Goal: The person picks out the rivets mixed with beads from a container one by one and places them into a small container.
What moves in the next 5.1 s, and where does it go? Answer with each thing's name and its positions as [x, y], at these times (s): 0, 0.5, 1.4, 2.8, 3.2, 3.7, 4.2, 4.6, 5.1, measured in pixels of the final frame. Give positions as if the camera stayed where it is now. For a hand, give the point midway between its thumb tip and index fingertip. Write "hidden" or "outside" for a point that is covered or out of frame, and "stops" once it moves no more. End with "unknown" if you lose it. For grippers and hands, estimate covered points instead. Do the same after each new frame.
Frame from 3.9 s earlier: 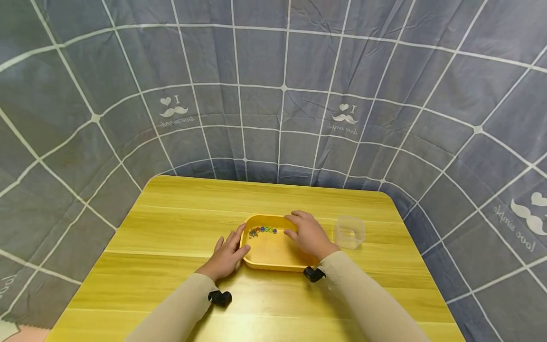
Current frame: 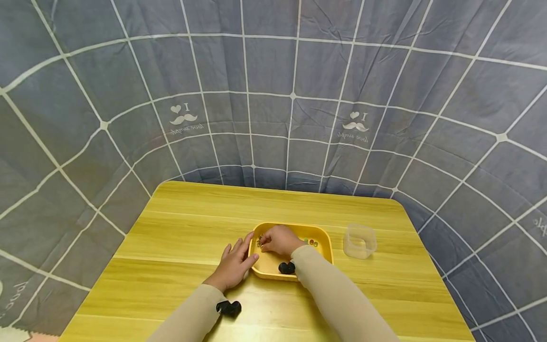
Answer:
small metal rivet: hidden hidden hidden hidden hidden [263, 243] [263, 238] [266, 236] [278, 226]
right hand: [257, 249] [255, 248] [258, 246] [261, 246] [260, 247] [259, 247] [260, 241] [263, 236] [275, 226]

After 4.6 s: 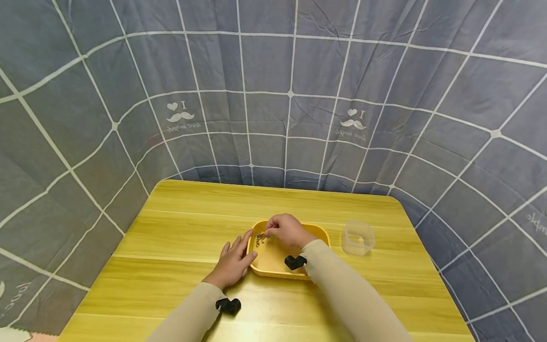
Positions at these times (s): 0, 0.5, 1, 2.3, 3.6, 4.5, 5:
small metal rivet: [265, 235] [277, 224] [299, 217] [363, 228] [367, 232] [366, 229] hidden
right hand: [263, 234] [274, 224] [297, 217] [362, 227] [366, 231] [364, 228] [362, 227]

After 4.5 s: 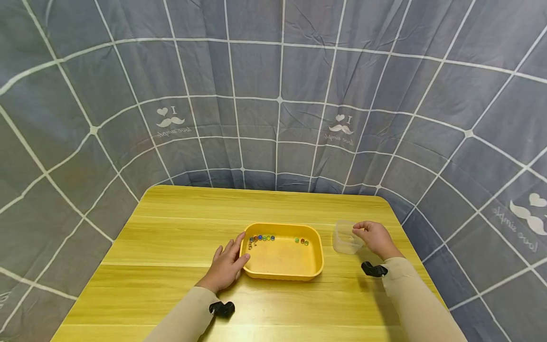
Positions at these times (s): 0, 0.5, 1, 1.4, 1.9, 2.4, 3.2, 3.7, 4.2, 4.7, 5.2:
right hand: [351, 231] [349, 230] [333, 222] [315, 223] [295, 229] [277, 239] [260, 247] [257, 249] [254, 249] [253, 250] [249, 256]

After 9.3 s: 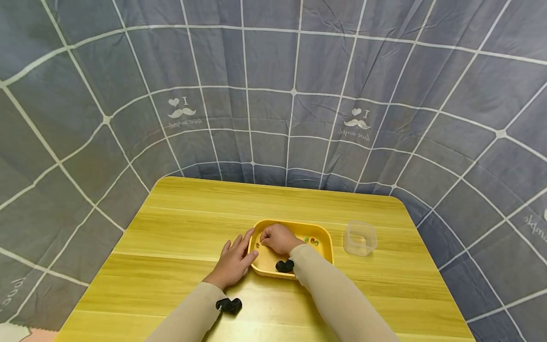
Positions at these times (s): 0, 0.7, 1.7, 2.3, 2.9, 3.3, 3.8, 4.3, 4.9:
small metal rivet: hidden hidden hidden hidden hidden [260, 244] [260, 244] [265, 242] [276, 236]
right hand: [258, 244] [256, 246] [257, 245] [260, 244] [257, 245] [257, 247] [257, 246] [262, 243] [272, 236]

